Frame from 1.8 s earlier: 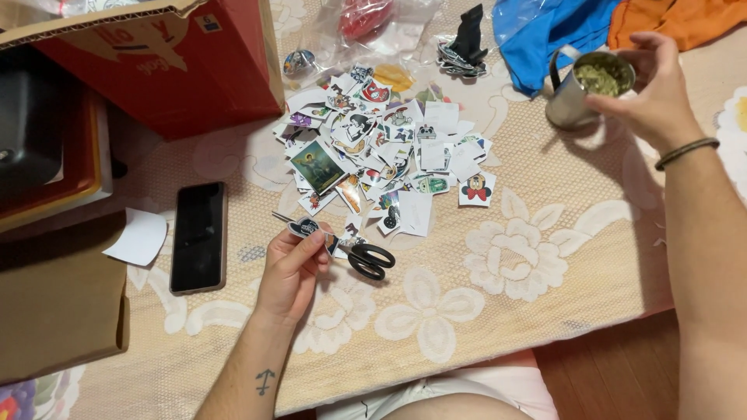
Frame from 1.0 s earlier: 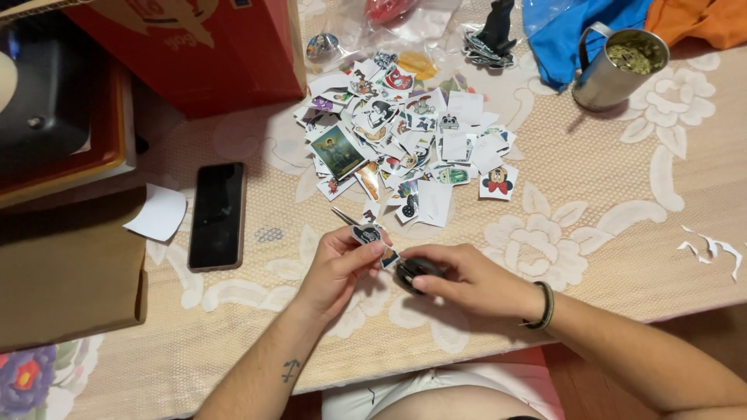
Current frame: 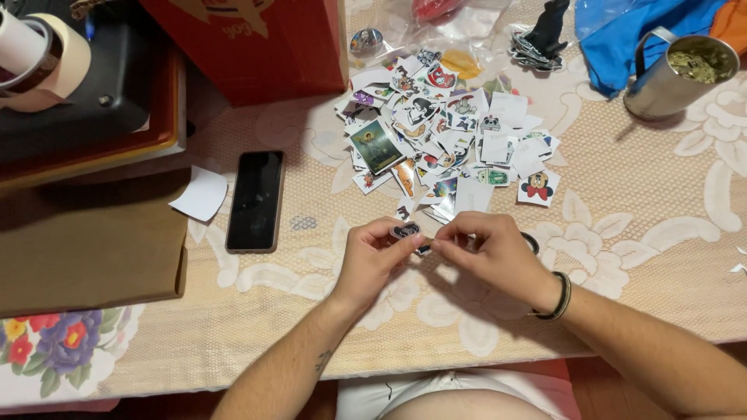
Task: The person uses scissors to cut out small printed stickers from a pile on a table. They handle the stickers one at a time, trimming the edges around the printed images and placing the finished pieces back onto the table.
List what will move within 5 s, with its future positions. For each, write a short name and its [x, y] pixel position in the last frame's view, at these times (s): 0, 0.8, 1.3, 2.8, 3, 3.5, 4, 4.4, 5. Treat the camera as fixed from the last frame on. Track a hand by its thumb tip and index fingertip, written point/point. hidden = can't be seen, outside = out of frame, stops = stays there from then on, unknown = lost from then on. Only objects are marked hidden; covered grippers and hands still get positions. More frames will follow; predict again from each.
green character sticker: [473, 196] [473, 196] [473, 196] [473, 196] [471, 209] [456, 230] [469, 200] [439, 227] [408, 206]
small round dark sticker: [405, 231] [413, 212] [509, 50] hidden hidden hidden hidden hidden hidden
left hand: [426, 239]/[419, 239] [405, 218]/[401, 205] [508, 46]/[507, 48] [411, 206]/[415, 200] [420, 212]/[424, 203] [425, 211]/[425, 195] [399, 201]/[398, 188] [431, 228]/[420, 192] [406, 206]/[405, 214]
right hand: [436, 247]/[435, 243] [548, 43]/[569, 20] [528, 44]/[543, 36] [460, 227]/[469, 176] [467, 212]/[468, 181] [463, 246]/[454, 249] [484, 211]/[475, 212] [460, 232]/[449, 233] [513, 260]/[520, 253]

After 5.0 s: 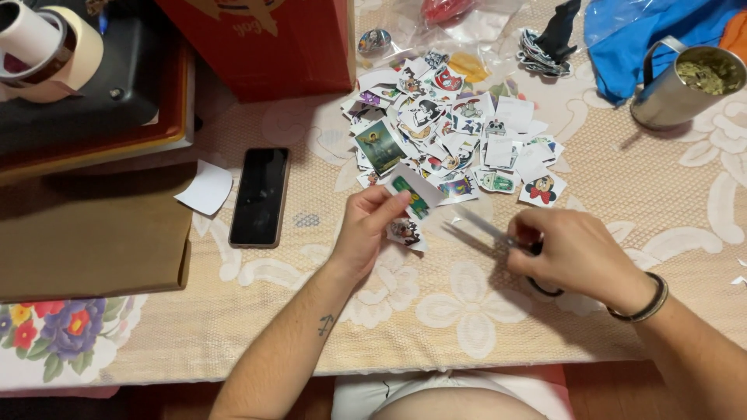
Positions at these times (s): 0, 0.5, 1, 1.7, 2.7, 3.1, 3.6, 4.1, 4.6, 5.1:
black-handled scissors: [511, 243] [411, 222] [405, 213] [399, 206] [462, 217] [515, 164] [552, 132] [573, 143] [556, 150] [525, 156]
green character sticker: [411, 194] [402, 183] [394, 177] [389, 173] [458, 178] [468, 165] [518, 114] [542, 116] [523, 124] [476, 129]
left hand: [409, 197]/[408, 205] [393, 181]/[393, 196] [384, 178]/[380, 194] [378, 172]/[374, 189] [453, 176]/[447, 183] [457, 174]/[464, 156] [420, 122]/[428, 102] [437, 163]/[448, 158] [396, 116]/[405, 79] [468, 148]/[464, 136]
right hand: [516, 256]/[524, 250] [457, 222]/[449, 212] [493, 227]/[492, 220] [496, 224]/[492, 219] [469, 234]/[471, 191] [474, 191]/[485, 158] [514, 130]/[523, 129] [534, 132]/[544, 136] [517, 143]/[527, 143] [495, 187]/[495, 145]

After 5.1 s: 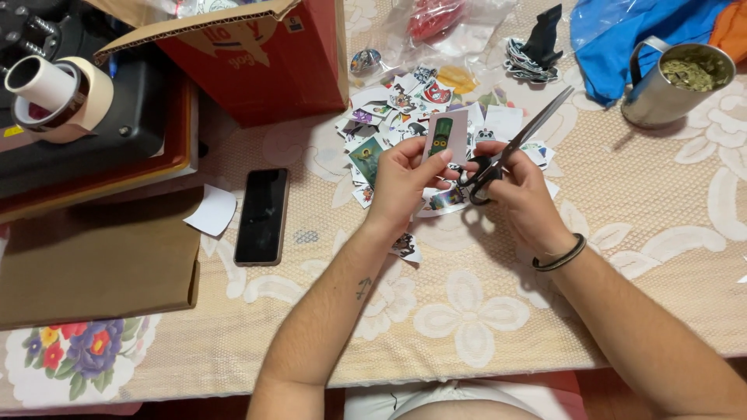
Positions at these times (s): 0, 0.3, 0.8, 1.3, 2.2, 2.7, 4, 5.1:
black-handled scissors: [501, 159] [499, 161] [494, 163] [485, 192] stops
green character sticker: [446, 136] [447, 133] [435, 138] [443, 129] [460, 149] [460, 153] [461, 149] [464, 148]
left hand: [450, 154]/[448, 142] [442, 145]/[446, 145] [442, 147]/[436, 160] [448, 143]/[444, 162] [475, 162]/[469, 178] [476, 166]/[474, 169] [470, 166]/[467, 169] [468, 167]/[458, 180]
right hand: [479, 190]/[477, 149] [485, 193]/[476, 146] [475, 200]/[469, 144] [447, 221]/[463, 197] [451, 208]/[470, 205] [453, 208]/[471, 204] [456, 208]/[472, 211] [457, 213]/[470, 214]

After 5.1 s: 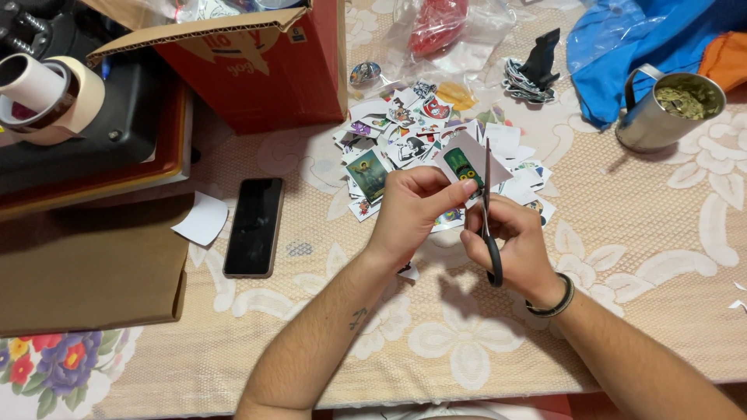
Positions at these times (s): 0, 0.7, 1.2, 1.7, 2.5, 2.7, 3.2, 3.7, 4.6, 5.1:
left hand: [472, 186]/[462, 197] [484, 198]/[481, 187] [482, 196]/[477, 187] [469, 180]/[461, 191] [464, 176]/[461, 180] [470, 187]/[465, 185] [467, 186]/[463, 184] [471, 190]/[466, 187] [473, 191]/[469, 194] [469, 194]/[464, 193]

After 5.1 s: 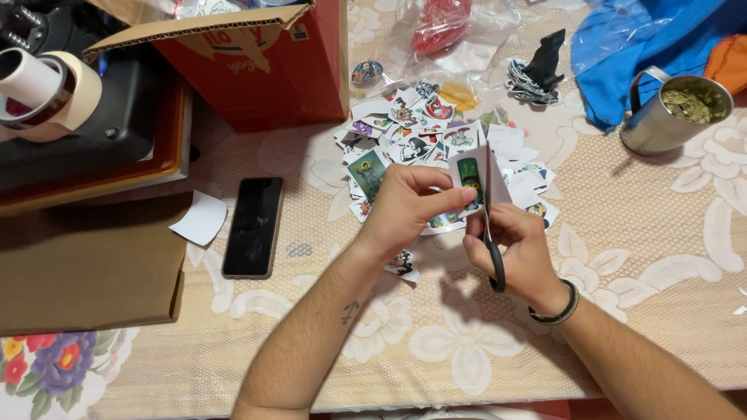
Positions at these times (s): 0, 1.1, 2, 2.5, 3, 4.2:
left hand: [473, 196]/[467, 194] [469, 206]/[465, 202] [471, 204]/[466, 206] [470, 201]/[466, 201] [460, 175]/[462, 172] [458, 176]/[460, 172]

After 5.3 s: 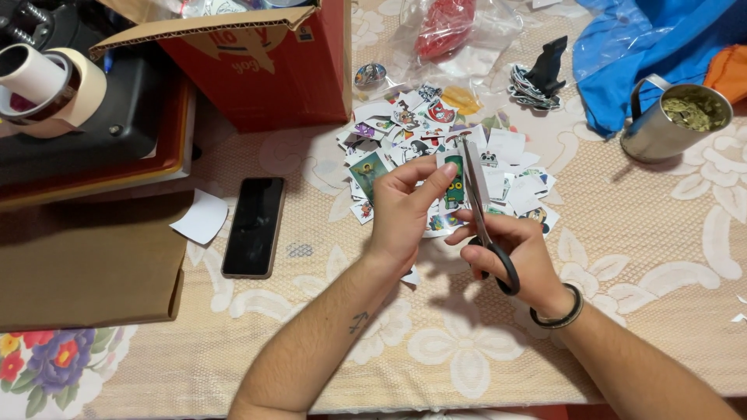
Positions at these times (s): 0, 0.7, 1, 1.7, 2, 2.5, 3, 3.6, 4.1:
black-handled scissors: [480, 217] [488, 205] [490, 200] [492, 207] [488, 212] [485, 218] [483, 223] [483, 217] [490, 209]
green character sticker: [456, 181] [473, 200] [474, 200] [474, 203] [463, 205] [446, 208] [440, 213] [448, 200] [461, 183]
left hand: [451, 167]/[451, 174] [475, 189]/[472, 190] [476, 191]/[473, 190] [478, 194]/[474, 192] [469, 198]/[464, 195] [457, 202]/[454, 199] [454, 211]/[449, 206] [463, 213]/[456, 195] [479, 185]/[476, 176]
right hand: [461, 253]/[459, 215] [465, 236]/[472, 212] [465, 231]/[472, 206] [463, 236]/[474, 216] [464, 244]/[473, 220] [463, 255]/[467, 228] [467, 262]/[468, 238] [465, 252]/[467, 231] [460, 236]/[470, 222]

